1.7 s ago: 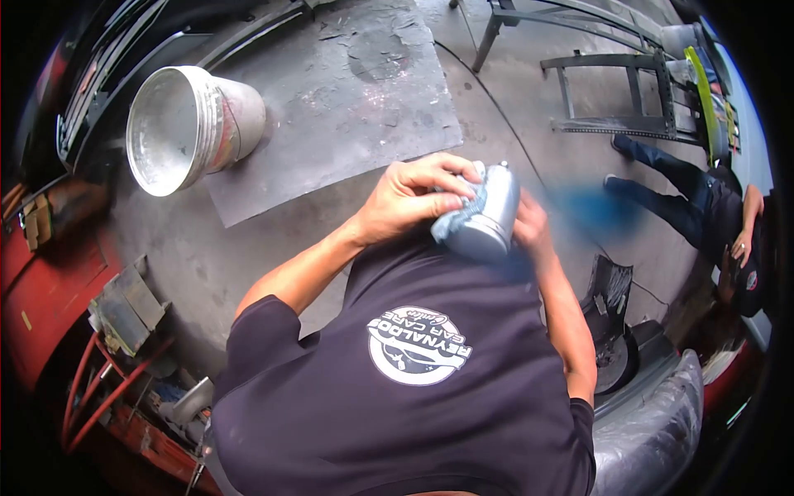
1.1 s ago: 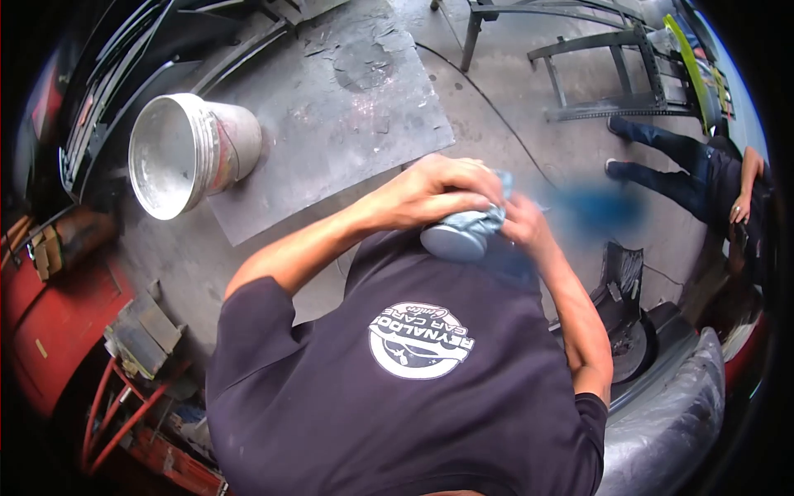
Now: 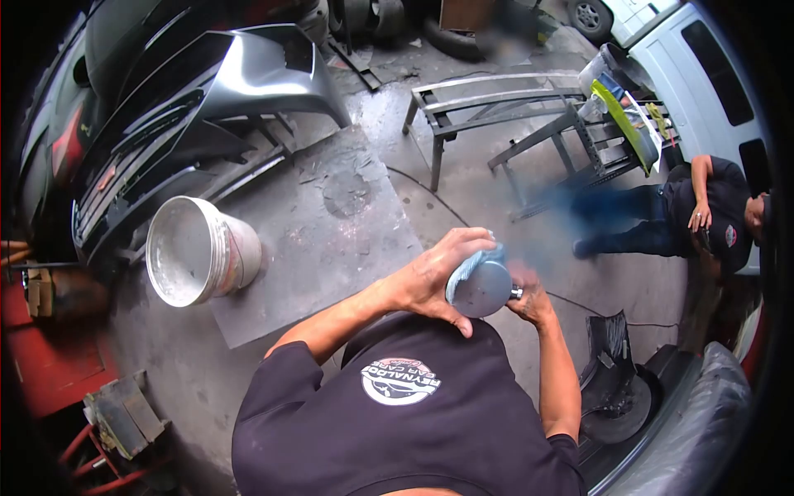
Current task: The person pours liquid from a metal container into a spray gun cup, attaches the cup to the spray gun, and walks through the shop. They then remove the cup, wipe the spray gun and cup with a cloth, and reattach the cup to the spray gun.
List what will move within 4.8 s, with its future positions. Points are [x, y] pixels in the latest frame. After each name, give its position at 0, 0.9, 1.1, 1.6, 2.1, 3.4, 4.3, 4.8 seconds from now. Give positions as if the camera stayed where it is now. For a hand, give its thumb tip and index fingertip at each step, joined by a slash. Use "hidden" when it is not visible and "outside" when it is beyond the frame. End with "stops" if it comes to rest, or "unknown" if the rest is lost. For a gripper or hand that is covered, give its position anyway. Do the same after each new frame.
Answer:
spray gun with metal cup: [499, 285] [528, 246] [554, 254] [548, 253] [550, 246] [370, 246] [286, 300] [259, 286]
round metal cup lid: [481, 289] [545, 218] [575, 228] [571, 224] [570, 218] [374, 237] [315, 280] [315, 303]
blue cloth: [471, 263] [505, 219] [524, 252] [533, 236] [540, 211] [366, 246] hidden hidden
left hand: [470, 329]/[494, 247] [534, 258]/[519, 195] [509, 259]/[534, 217] [531, 235]/[546, 200] [532, 238]/[542, 198] [388, 255]/[362, 224] [298, 299]/[268, 295] [266, 289]/[247, 278]
right hand: [494, 294]/[493, 276] [503, 245]/[569, 205] [542, 260]/[583, 204] [540, 257]/[575, 206] [534, 245]/[582, 202] [374, 256]/[374, 212] [315, 297]/[310, 262] [310, 318]/[320, 285]

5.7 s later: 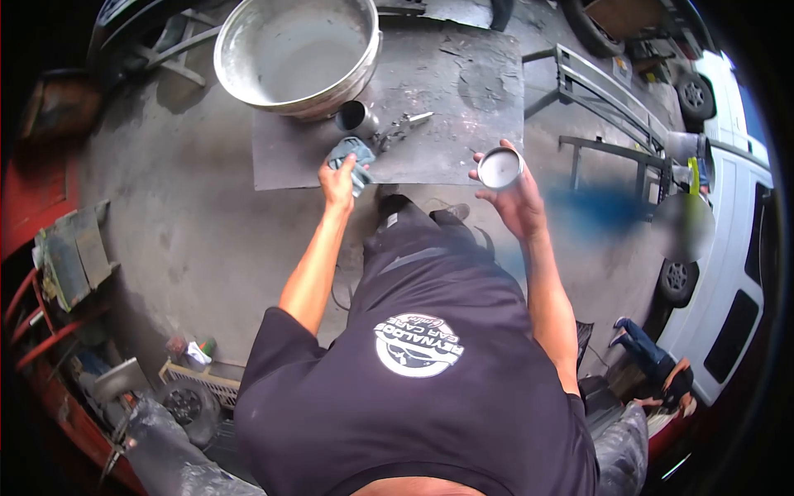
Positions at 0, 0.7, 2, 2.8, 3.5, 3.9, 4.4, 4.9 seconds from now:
round metal cup lid: [500, 169] [508, 183] [533, 179] [505, 194] [552, 194] [557, 194] [534, 188] [515, 186]
blue cloth: [351, 161] [500, 160] [512, 153] [521, 203] [557, 207] [559, 202] [549, 197] [522, 203]
left hand: [354, 153]/[354, 146] [519, 154]/[517, 145] [508, 139]/[512, 133] [520, 172]/[527, 187] [559, 187]/[566, 179] [565, 207]/[568, 177] [536, 218]/[554, 179] [519, 209]/[529, 181]
right hand: [521, 172]/[502, 139] [486, 203]/[519, 157] [531, 200]/[544, 158] [522, 215]/[522, 189] [551, 216]/[566, 199] [559, 205]/[559, 188] [556, 190]/[560, 186] [523, 213]/[529, 200]

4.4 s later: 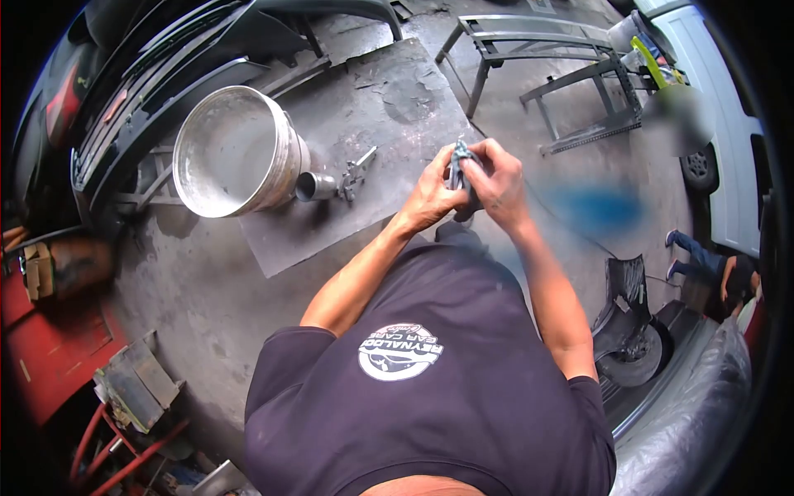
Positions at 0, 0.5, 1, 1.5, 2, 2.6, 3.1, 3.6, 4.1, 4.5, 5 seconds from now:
round metal cup lid: [454, 171] [444, 178] [444, 188] [439, 194] [405, 194] [390, 203] [399, 206] [397, 208] [391, 204] [397, 211] [336, 226]
blue cloth: [465, 171] [446, 191] [460, 173] [452, 181] [439, 189] [413, 198] [412, 211] [401, 198] [426, 216] [413, 214] [430, 204]
left hand: [470, 196]/[470, 151] [461, 195]/[456, 165] [452, 204]/[456, 181] [443, 210]/[452, 197] [413, 189]/[412, 180] [377, 168]/[392, 178] [388, 163]/[391, 192] [392, 161]/[396, 189] [379, 162]/[389, 187] [383, 174]/[385, 200] [330, 214]/[330, 219]
right hand: [466, 161]/[471, 155] [451, 199]/[451, 185] [462, 166]/[462, 153] [465, 187]/[457, 175] [446, 185]/[442, 174] [419, 202]/[416, 189] [414, 207]/[411, 199] [411, 198]/[406, 188] [430, 222]/[425, 211] [419, 214]/[416, 204] [432, 194]/[426, 188]

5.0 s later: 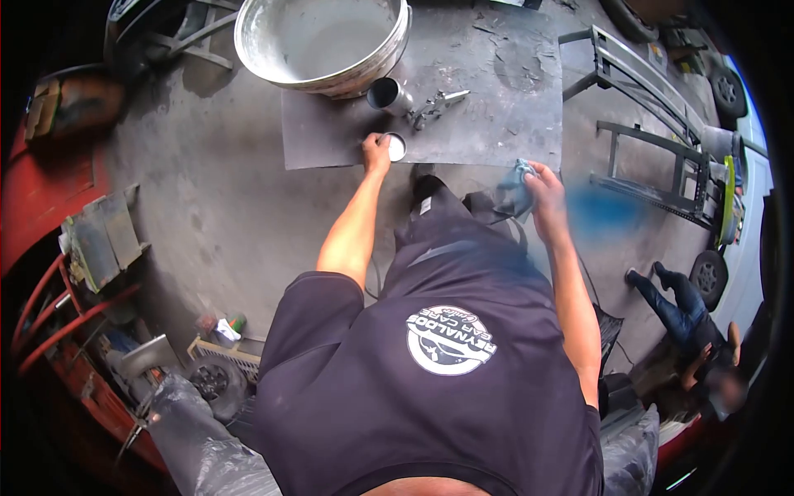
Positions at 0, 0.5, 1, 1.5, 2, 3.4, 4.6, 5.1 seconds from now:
spray gun with metal cup: [397, 100] [396, 100] [465, 114] [494, 140] [476, 136] [399, 99] stops
round metal cup lid: [392, 148] [392, 144] [391, 141] [391, 141] [391, 141] [391, 141] [476, 137] [584, 158]
blue cloth: [520, 184] [511, 188] [505, 134] [496, 146] hidden [431, 88] [521, 153] [593, 204]
left hand: [390, 133]/[386, 138] [415, 102]/[379, 91] [466, 126]/[444, 86] [491, 147]/[492, 111] [479, 150]/[472, 113] [407, 103]/[382, 84] [468, 121]/[474, 114] [588, 145]/[590, 142]
right hand: [529, 176]/[522, 165] [518, 185]/[514, 174] [506, 143]/[513, 132] [497, 153]/[499, 155] [483, 153]/[482, 154] [433, 87]/[427, 77] [531, 161]/[527, 136] [595, 207]/[601, 193]

